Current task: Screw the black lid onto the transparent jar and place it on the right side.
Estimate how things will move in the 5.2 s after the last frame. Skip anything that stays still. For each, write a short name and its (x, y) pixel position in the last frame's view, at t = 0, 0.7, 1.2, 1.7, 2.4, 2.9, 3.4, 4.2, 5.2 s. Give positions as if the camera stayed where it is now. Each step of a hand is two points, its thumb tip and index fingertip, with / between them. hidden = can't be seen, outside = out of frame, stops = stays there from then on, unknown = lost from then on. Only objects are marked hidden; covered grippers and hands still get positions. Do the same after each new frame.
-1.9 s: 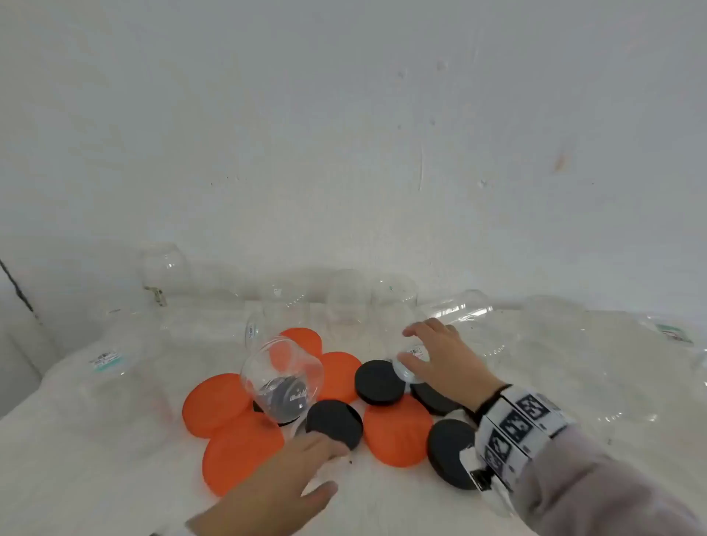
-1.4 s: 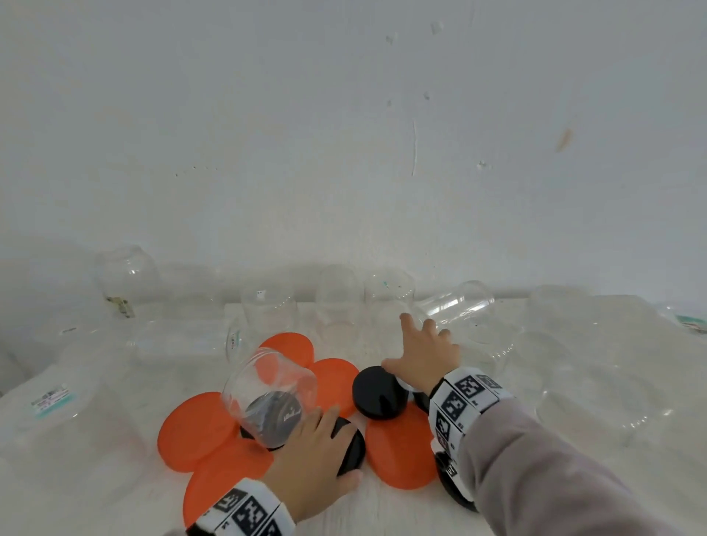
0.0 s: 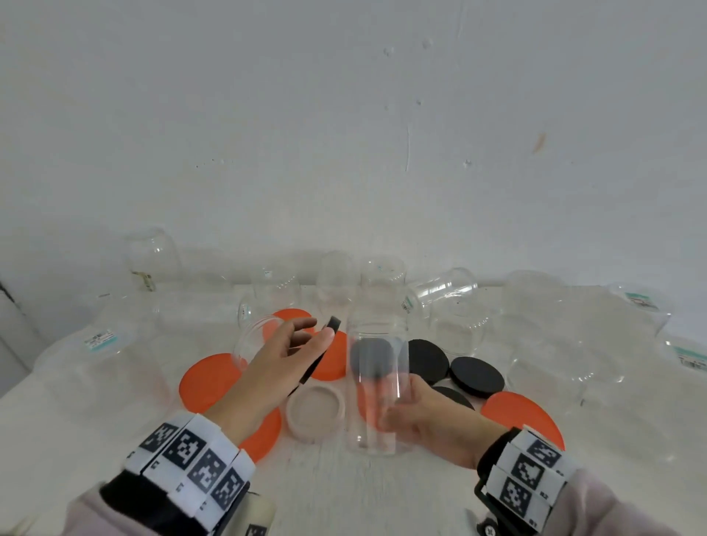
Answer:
tall transparent jar: (378, 385) (371, 412) (367, 416) (372, 395) (369, 392) (368, 395) (366, 393) (366, 395) (370, 397)
black lid: (316, 354) (348, 352) (367, 361) (377, 344) (371, 344) (369, 347) (367, 347) (367, 351) (371, 352)
left hand: (325, 330)/(322, 316) (371, 370)/(355, 321) (391, 387)/(372, 327) (399, 367)/(381, 311) (393, 390)/(336, 306) (389, 393)/(364, 332) (391, 391)/(369, 323) (390, 393)/(369, 322) (388, 394)/(364, 336)
right hand: (378, 435)/(374, 396) (368, 466)/(370, 378) (358, 439)/(364, 351) (365, 414)/(366, 340) (406, 354)/(384, 299) (362, 372)/(332, 325) (378, 373)/(325, 346) (385, 376)/(328, 355) (360, 383)/(347, 345)

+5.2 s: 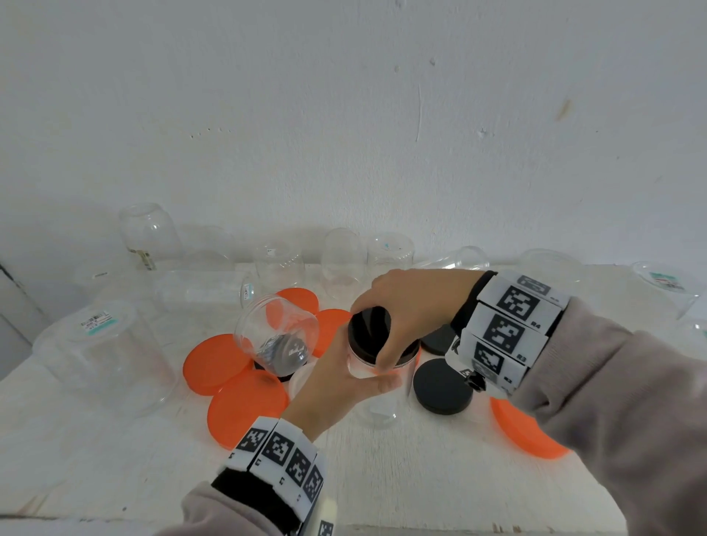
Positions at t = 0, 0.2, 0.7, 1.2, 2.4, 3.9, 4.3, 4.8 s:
right hand: (371, 368)/(356, 328) (351, 361)/(380, 323) (360, 366)/(362, 317) (372, 370)/(359, 318) (386, 373)/(345, 319) (376, 377)/(347, 319) (355, 367)/(365, 323) (354, 368)/(372, 326)

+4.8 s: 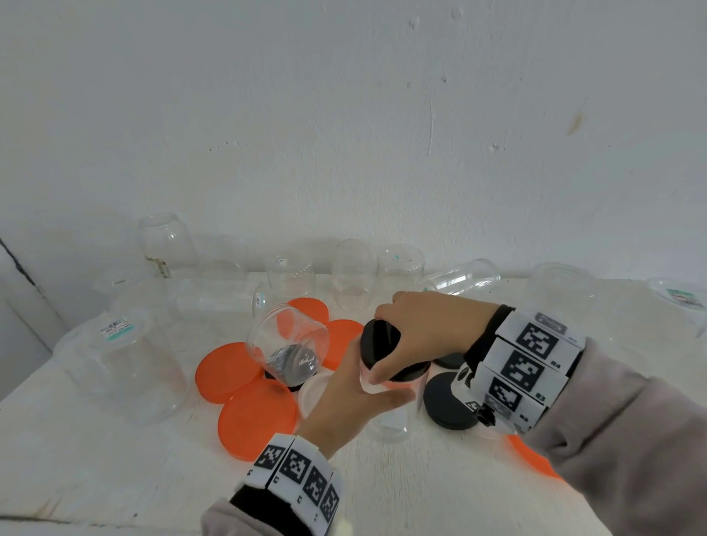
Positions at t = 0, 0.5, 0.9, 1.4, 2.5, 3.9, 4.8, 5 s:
tall transparent jar: (391, 398) (391, 398) (390, 398) (391, 394) outside (684, 291) (676, 304) (676, 304)
black lid: (394, 350) (394, 351) (393, 350) (392, 348) outside (694, 261) (698, 266) (698, 266)
tall transparent jar: (667, 315) (667, 315) (667, 315) (667, 315) (667, 315) (667, 315) outside (683, 242)
black lid: (452, 401) (452, 401) (452, 401) (452, 401) (457, 400) (457, 398) (450, 370) (436, 343)
left hand: (411, 392)/(385, 330) (412, 392)/(384, 332) (412, 391)/(386, 329) (411, 392)/(387, 328) (467, 418)/(448, 358) (475, 424)/(453, 363) (477, 403)/(450, 339) (472, 366)/(448, 332)
right hand: (364, 380)/(382, 338) (382, 383)/(373, 344) (375, 378)/(374, 340) (367, 368)/(369, 312) outside (663, 285)/(663, 280) outside outside

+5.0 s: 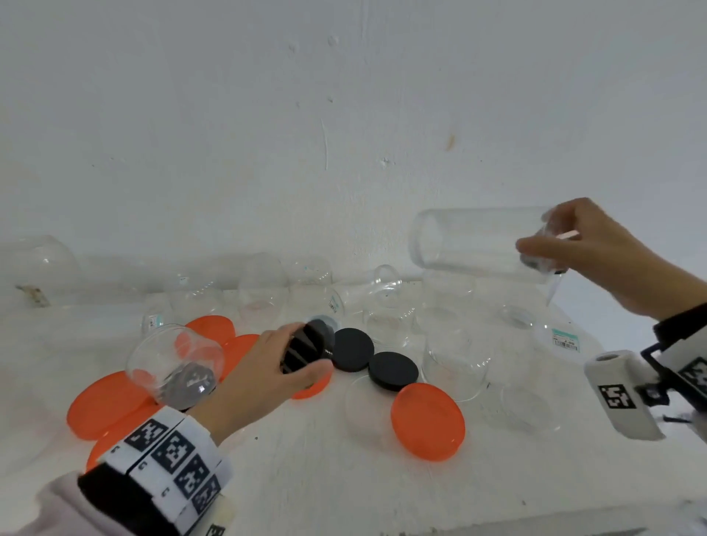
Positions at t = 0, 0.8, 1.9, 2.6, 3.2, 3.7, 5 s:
tall transparent jar: (486, 241) (295, 384) (293, 401) (283, 406) stops
black lid: (306, 347) (212, 309) (274, 346) (284, 357) (283, 361) stops
left hand: (335, 366)/(324, 336) (215, 305)/(223, 293) (293, 366)/(275, 310) (303, 391)/(262, 302) (306, 405)/(281, 343) stops
right hand: (517, 247)/(537, 226) (306, 419)/(303, 420) (287, 422)/(288, 348) (298, 417)/(303, 325) (283, 388)/(245, 342) (251, 386)/(276, 344) (283, 391)/(249, 340)

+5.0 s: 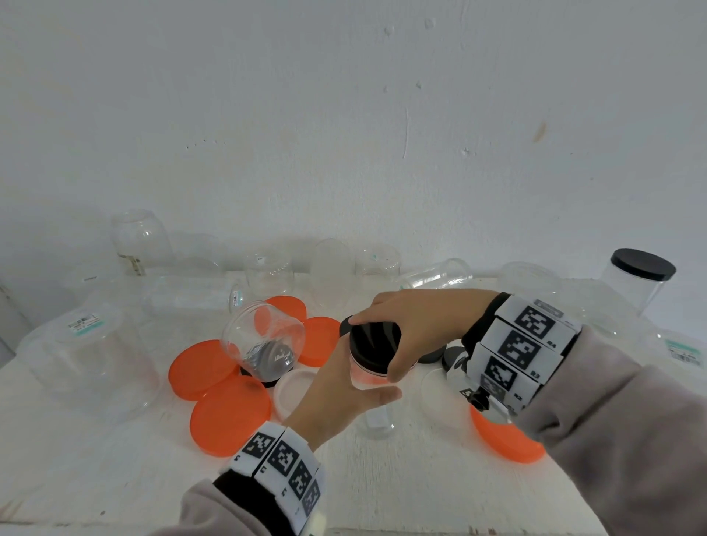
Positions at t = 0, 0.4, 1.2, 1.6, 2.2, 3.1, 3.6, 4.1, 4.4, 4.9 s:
right hand: (384, 375)/(345, 322) (363, 374)/(368, 332) (376, 378)/(349, 327) (379, 379)/(346, 323) (375, 379)/(349, 326) (381, 381)/(347, 322) (375, 384)/(345, 324) (377, 380)/(346, 322) (353, 369)/(370, 328) (369, 376)/(352, 321)

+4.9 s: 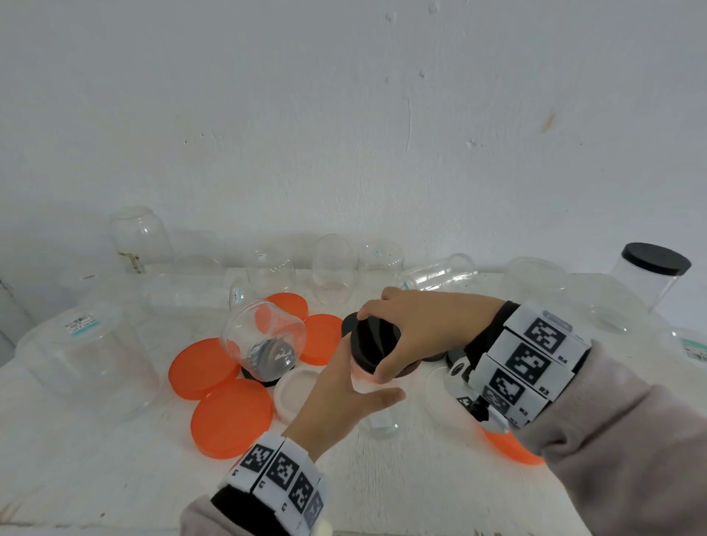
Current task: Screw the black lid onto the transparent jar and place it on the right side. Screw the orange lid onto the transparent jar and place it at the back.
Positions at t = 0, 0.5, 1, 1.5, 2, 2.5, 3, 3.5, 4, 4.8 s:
tall transparent jar: (381, 393) (382, 390) (430, 332) (590, 230) (575, 272) (576, 274) (584, 284) stops
black lid: (384, 346) (386, 343) (465, 289) (608, 203) (587, 246) (586, 245) (599, 247) stops
wide transparent jar: (263, 339) (263, 339) (270, 333) (276, 336) (274, 333) (260, 329) (258, 329) (255, 334) (307, 355) (386, 392)
orange lid: (517, 433) (517, 433) (517, 433) (517, 433) (517, 433) (517, 433) (517, 433) (514, 425) (516, 426) (435, 341)
left hand: (403, 391)/(376, 329) (404, 392)/(378, 326) (316, 350)/(310, 311) (291, 343)/(277, 318) (292, 342)/(283, 320) (281, 341)/(268, 309) (285, 329)/(259, 307) (283, 330)/(223, 302) (326, 345)/(315, 350) (395, 438)/(362, 359)
right hand: (371, 376)/(353, 320) (359, 368)/(366, 322) (436, 312)/(435, 263) (581, 219)/(632, 192) (566, 256)/(602, 239) (574, 259)/(585, 259) (522, 263)/(537, 247) (480, 423)/(473, 372) (527, 472)/(475, 375) (427, 376)/(408, 290)

